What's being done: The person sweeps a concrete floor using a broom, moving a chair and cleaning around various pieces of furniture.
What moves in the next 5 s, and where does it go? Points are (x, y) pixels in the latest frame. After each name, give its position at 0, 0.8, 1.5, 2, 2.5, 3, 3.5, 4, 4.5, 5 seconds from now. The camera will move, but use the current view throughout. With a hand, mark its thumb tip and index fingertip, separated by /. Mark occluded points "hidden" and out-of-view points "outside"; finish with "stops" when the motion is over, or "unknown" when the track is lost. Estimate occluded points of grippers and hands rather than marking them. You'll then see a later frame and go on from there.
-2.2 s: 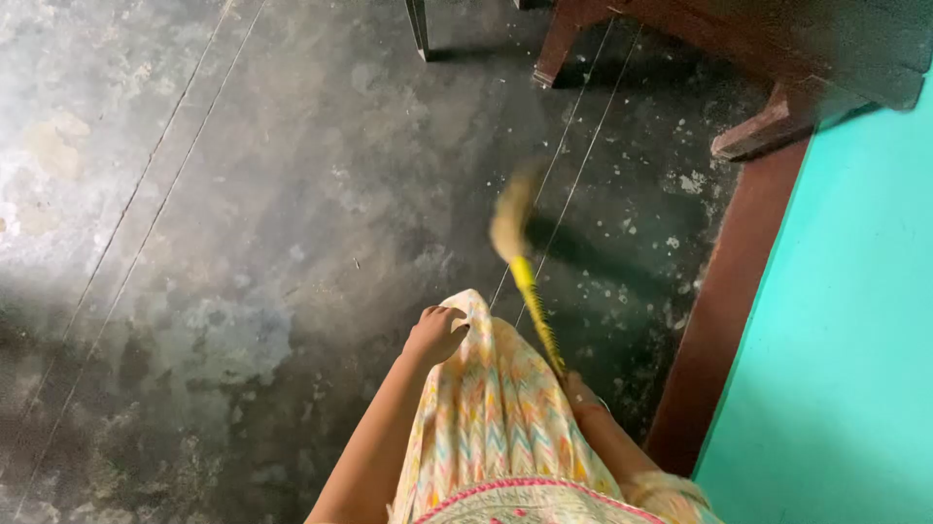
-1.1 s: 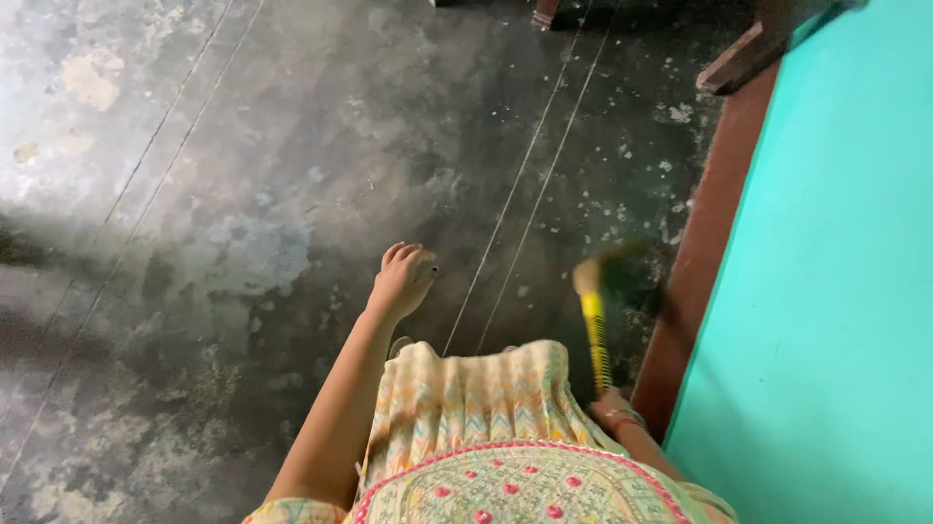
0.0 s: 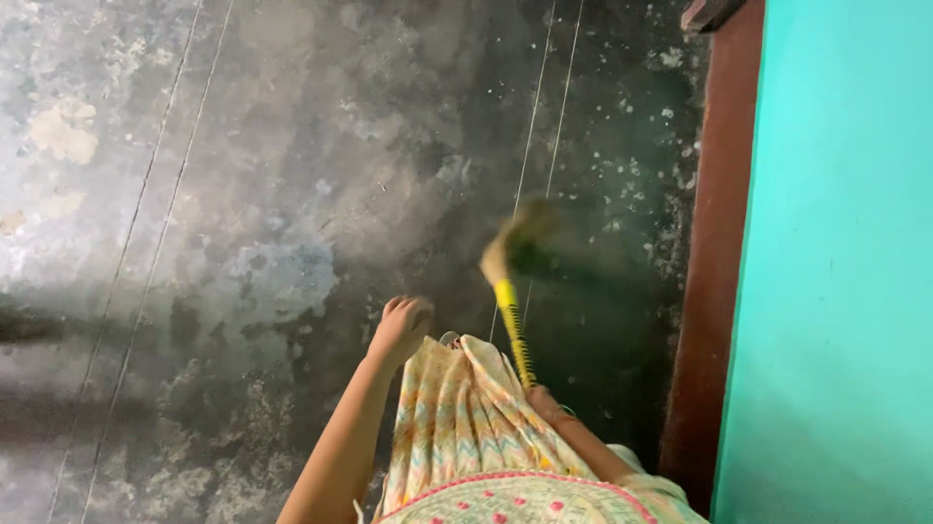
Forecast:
grass broom with yellow and black striped handle: (506, 295) (639, 439) (392, 404) (483, 505) (314, 445) (623, 515) (493, 382) (656, 364) (537, 286) (632, 230)
left hand: (429, 318)/(432, 308) (456, 467)/(463, 449) outside outside outside outside/(367, 513) (451, 467)/(453, 449) (498, 409)/(502, 392) (514, 303)/(518, 289) (529, 253)/(534, 243)
right hand: (523, 394)/(530, 389) outside/(623, 503) outside/(443, 502) outside outside outside (516, 479)/(525, 450) (629, 499)/(649, 484) (546, 385)/(559, 374) (636, 375)/(651, 360)

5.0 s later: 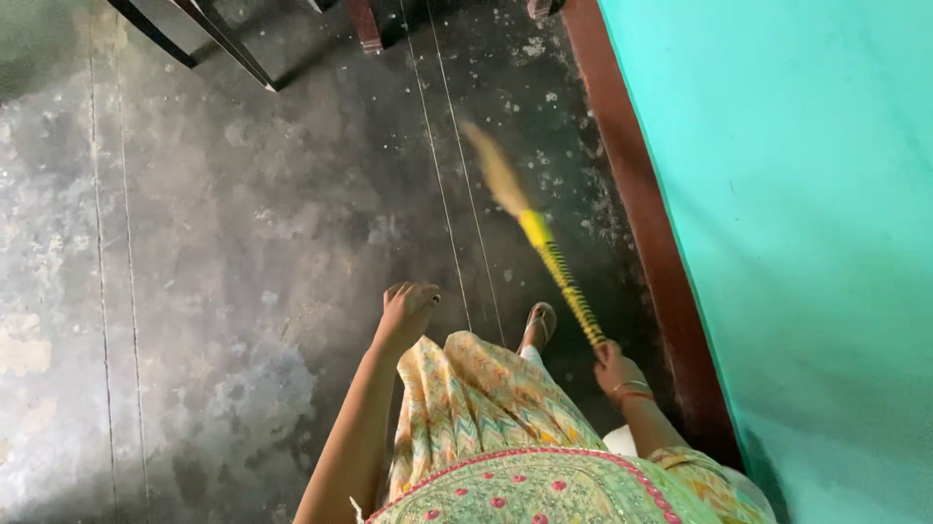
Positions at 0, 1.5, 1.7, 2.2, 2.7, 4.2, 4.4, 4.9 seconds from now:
grass broom with yellow and black striped handle: (535, 229) (479, 144) (422, 135) (593, 39) (580, 16) outside (452, 6) (372, 83)
left hand: (434, 300)/(436, 288) (448, 135)/(450, 128) (439, 120)/(440, 111) (439, 101)/(440, 96) (494, 12)/(493, 6) outside (422, 9)/(419, 12) (453, 45)/(445, 49)
right hand: (593, 358)/(603, 337) (533, 204)/(545, 199) (516, 181)/(521, 172) (587, 120)/(598, 125) (603, 107)/(614, 100) (527, 52)/(537, 49) (526, 57)/(526, 46) (494, 61)/(484, 57)

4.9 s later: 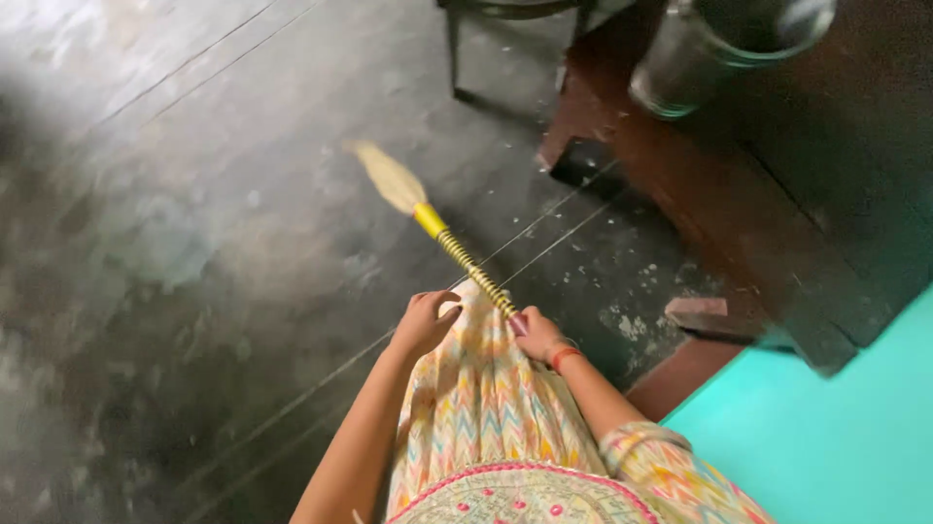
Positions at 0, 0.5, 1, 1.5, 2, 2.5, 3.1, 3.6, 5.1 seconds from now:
grass broom with yellow and black striped handle: (430, 221) (492, 325) (343, 399) (382, 501) (339, 361) (445, 369) (524, 326) (386, 355) (657, 363)
left hand: (460, 313)/(459, 302) (464, 412)/(462, 396) (386, 510)/(383, 491) outside (379, 515)/(379, 498) (426, 467)/(423, 452) (415, 456)/(410, 439) (400, 472)/(392, 455) (467, 370)/(472, 352)
right hand: (516, 337)/(523, 319) (498, 412)/(505, 410) (478, 448)/(462, 418) (457, 430)/(448, 420) (483, 410)/(462, 399) (572, 391)/(550, 387) (538, 410)/(548, 411) (473, 416)/(463, 401) (623, 477)/(637, 502)

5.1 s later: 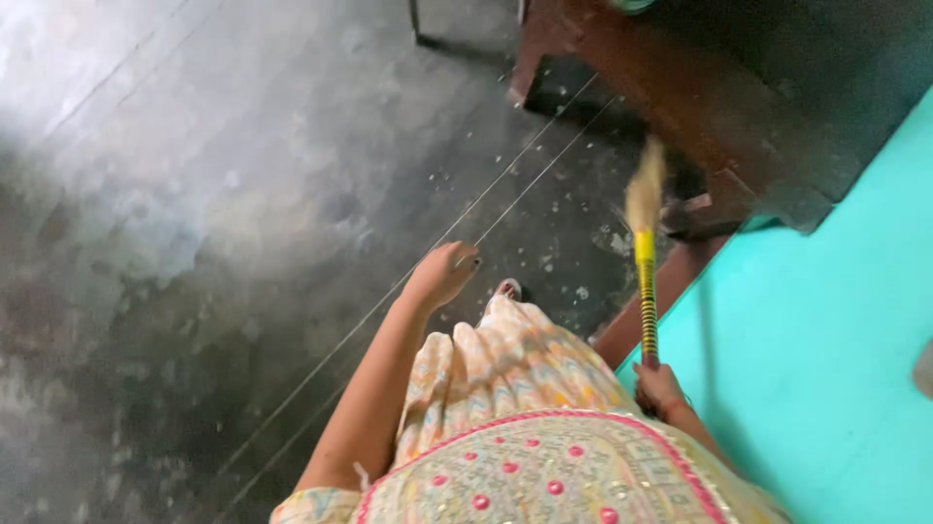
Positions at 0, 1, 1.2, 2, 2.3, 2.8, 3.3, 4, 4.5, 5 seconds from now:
grass broom with yellow and black striped handle: (644, 246) (533, 121) (487, 113) (417, 83) (368, 119) (401, 196) (377, 244) (332, 392) (390, 398) (394, 399)
dark brown plastic armchair: (414, 17) (414, 17) (414, 17) outside outside outside (381, 75) (510, 279) (591, 325) (590, 320)
left hand: (471, 267)/(472, 252) (461, 170)/(461, 162) (453, 133)/(453, 128) outside outside outside (382, 126)/(384, 123) (558, 399)/(556, 378) (589, 496)/(620, 441) (430, 352)/(450, 314)
right hand: (630, 354)/(646, 373) (546, 221)/(551, 216) (551, 206)/(551, 187) (459, 157)/(466, 169) (449, 171)/(454, 193) (464, 258)/(471, 264) (419, 316)/(429, 318) (373, 489)/(395, 484) (414, 517)/(428, 507) outside

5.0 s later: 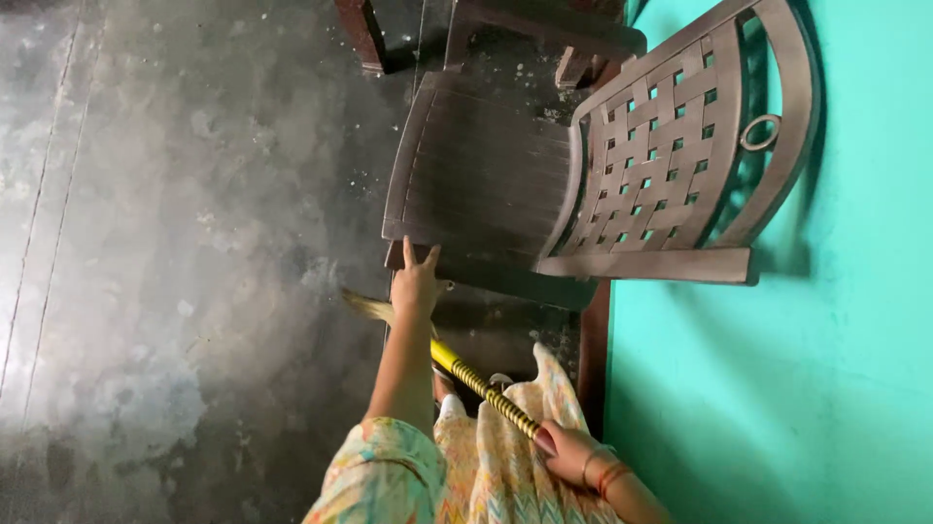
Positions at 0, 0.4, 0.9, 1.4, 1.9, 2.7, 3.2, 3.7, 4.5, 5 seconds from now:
grass broom with yellow and black striped handle: (443, 355) (452, 351) (455, 359) (534, 309) (480, 291) (357, 338) (255, 346) (276, 287) (220, 201) (46, 207)
dark brown plastic armchair: (561, 182) (565, 161) (567, 111) (566, 79) (566, 79) (566, 79) (566, 79) (566, 79) (566, 79) hidden
left hand: (442, 290)/(434, 246) (462, 270)/(447, 231) (480, 243)/(478, 201) (440, 338)/(436, 292) (374, 450)/(352, 413) (299, 518)/(268, 499) (299, 512)/(271, 504) (271, 363)/(251, 364) (175, 311)/(169, 313) (171, 300)/(169, 307)
right hand: (542, 449)/(543, 438) (548, 441)/(544, 421) (552, 455)/(560, 467) (604, 461)/(613, 422) (573, 392)/(578, 382) (446, 415)/(453, 414) (333, 363)/(339, 362) (341, 293)/(350, 282) (280, 231)/(281, 222) (209, 156)/(192, 167)

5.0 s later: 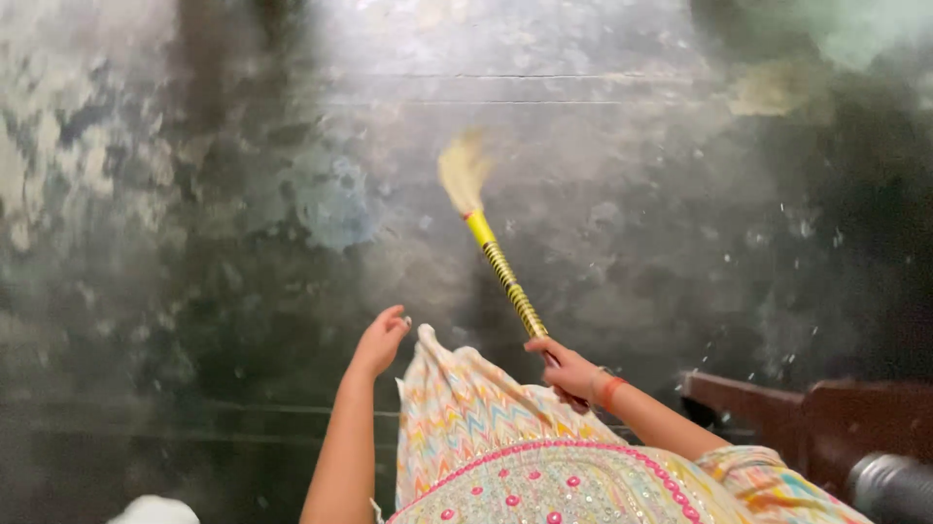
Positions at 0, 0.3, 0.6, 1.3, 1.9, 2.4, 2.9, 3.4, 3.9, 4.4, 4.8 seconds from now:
grass broom with yellow and black striped handle: (480, 229) (488, 366) (542, 322) (436, 456) (450, 260) (394, 394) (410, 210) (341, 398) (347, 363) (293, 303) (306, 384)
left hand: (407, 326)/(403, 311) (472, 328)/(461, 312) (466, 391)/(455, 378) (405, 446)/(398, 437) (377, 457)/(373, 449) (339, 372)/(323, 364) (354, 392)/(339, 387) (318, 398)/(305, 389) (281, 475)/(272, 466) (250, 391)/(242, 384) (235, 375)/(225, 367)
right hand: (543, 373)/(531, 351) (644, 363)/(619, 365) (677, 336)/(647, 336) (554, 407)/(552, 399) (535, 323)/(514, 312) (484, 328)/(482, 324) (487, 253)/(478, 248) (450, 342)/(449, 337) (443, 341)/(439, 337) (427, 309)/(417, 311) (370, 324)/(364, 333)

